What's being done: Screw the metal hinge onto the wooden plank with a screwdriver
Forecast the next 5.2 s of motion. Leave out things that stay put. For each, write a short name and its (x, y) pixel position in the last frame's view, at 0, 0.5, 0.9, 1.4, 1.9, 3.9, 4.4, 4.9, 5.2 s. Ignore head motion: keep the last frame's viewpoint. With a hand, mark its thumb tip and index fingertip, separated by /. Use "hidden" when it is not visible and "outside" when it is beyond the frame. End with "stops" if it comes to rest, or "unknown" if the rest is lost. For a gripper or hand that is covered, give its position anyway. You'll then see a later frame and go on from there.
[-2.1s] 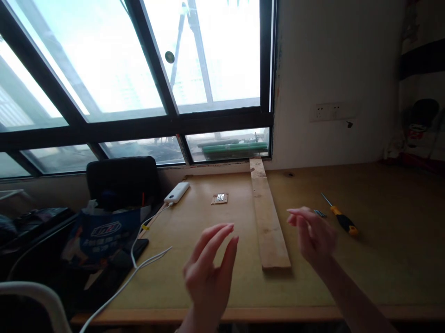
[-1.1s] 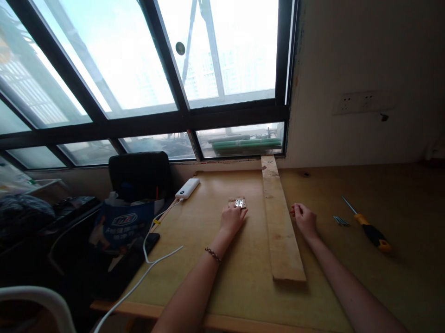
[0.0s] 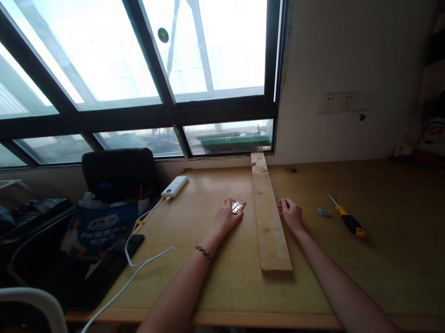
metal hinge: (236, 207) (235, 206) (243, 200) (262, 200) (273, 188) (278, 199) (281, 198) stops
small wooden block: (237, 207) (236, 206) (243, 200) (258, 192) (267, 187) (269, 195) (274, 188) stops
left hand: (241, 212)/(234, 204) (239, 209)/(232, 202) (247, 204)/(241, 201) (249, 239)/(243, 219) (122, 271)/(85, 261) (107, 262)/(104, 259) (89, 274)/(86, 268) (99, 272)/(99, 265) (102, 272)/(103, 264)
right hand: (282, 199)/(279, 204) (282, 200)/(279, 204) (274, 197)/(272, 199) (259, 195)/(263, 191) (273, 190)/(275, 184) (277, 194)/(281, 188) (283, 192)/(288, 188) (285, 191)/(291, 186) (285, 191)/(291, 185)

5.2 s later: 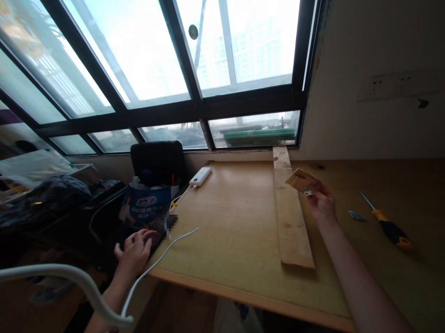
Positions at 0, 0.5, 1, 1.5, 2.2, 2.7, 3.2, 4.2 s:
metal hinge: (309, 191) (310, 191) (304, 193) (290, 192) (290, 180) (284, 180) (276, 183) (274, 182)
small wooden block: (300, 181) (301, 180) (295, 183) (280, 186) (263, 186) (265, 183) stops
left hand: (148, 238)/(148, 233) (148, 239)/(147, 233) (191, 281)/(198, 278) (279, 184)/(279, 185) (266, 182)/(266, 187) (273, 187)/(271, 189) (274, 186)/(274, 185) (275, 185)/(274, 184)
right hand: (311, 187)/(317, 181) (312, 186)/(318, 181) (305, 187)/(309, 182) (290, 186)/(292, 183) (287, 175)/(289, 174) (281, 183)/(279, 174) (275, 185)/(274, 178) (277, 184)/(275, 178)

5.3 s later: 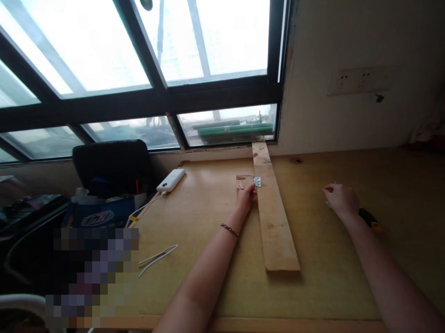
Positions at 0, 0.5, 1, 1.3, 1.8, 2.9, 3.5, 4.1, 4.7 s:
small metal screw: hidden (330, 204) (323, 200) (306, 194) (260, 174) (256, 178) (255, 178) hidden hidden
left hand: (255, 184)/(253, 186) (256, 184)/(253, 185) (256, 184)/(253, 184) (256, 184)/(253, 185) (254, 184)/(253, 184) (255, 184)/(253, 186) (255, 184)/(252, 188) (238, 182)/(231, 186) (356, 209)/(363, 210)
right hand: (325, 190)/(325, 190) (329, 199)/(329, 198) (325, 199)/(324, 199) (305, 187)/(307, 187) (259, 174)/(262, 169) (256, 191)/(254, 170) (254, 190)/(254, 168) (253, 190)/(253, 173) (253, 190)/(253, 175)

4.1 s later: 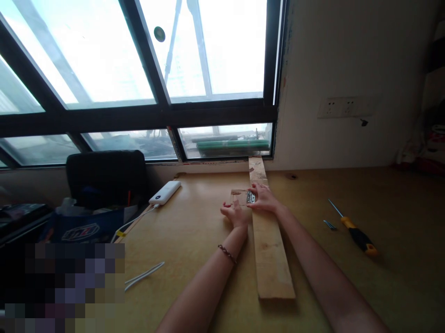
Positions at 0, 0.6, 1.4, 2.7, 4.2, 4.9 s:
yellow and black screwdriver: (354, 230) (361, 235) (271, 165) (228, 172) (235, 170) (236, 169)
left hand: (234, 197)/(227, 201) (350, 229)/(358, 231) (280, 172)/(280, 166) (236, 174)/(234, 171) (243, 173)/(236, 169) (248, 173)/(239, 166)

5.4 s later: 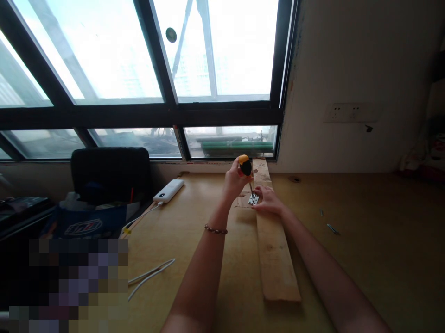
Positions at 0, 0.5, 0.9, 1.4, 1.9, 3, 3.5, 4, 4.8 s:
yellow and black screwdriver: (247, 171) (246, 171) (250, 170) (244, 163) (235, 213) (231, 219) stops
left hand: (255, 178)/(244, 158) (256, 176)/(248, 167) (256, 175)/(250, 164) (253, 169)/(245, 161) (241, 204)/(234, 203) (247, 208)/(248, 214) (245, 196)/(254, 195) (251, 197)/(256, 198) (256, 199)/(252, 200)
right hand: (253, 207)/(254, 190) (253, 207)/(254, 190) (253, 207)/(254, 191) (253, 207)/(254, 191) (253, 207)/(254, 191) (252, 207)/(254, 191) (252, 206)/(253, 190) (258, 196)/(259, 182) (258, 197)/(260, 184)

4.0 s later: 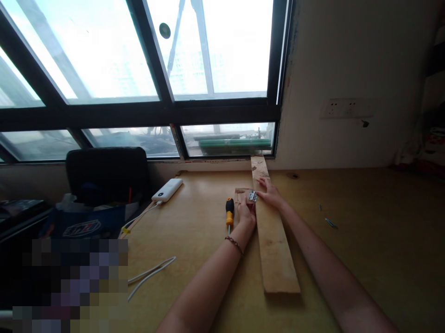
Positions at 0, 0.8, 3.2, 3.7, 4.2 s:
right hand: (257, 193)/(258, 179) (257, 194)/(258, 181) (261, 190)/(259, 187) (261, 191)/(256, 191) (259, 192)/(253, 190)

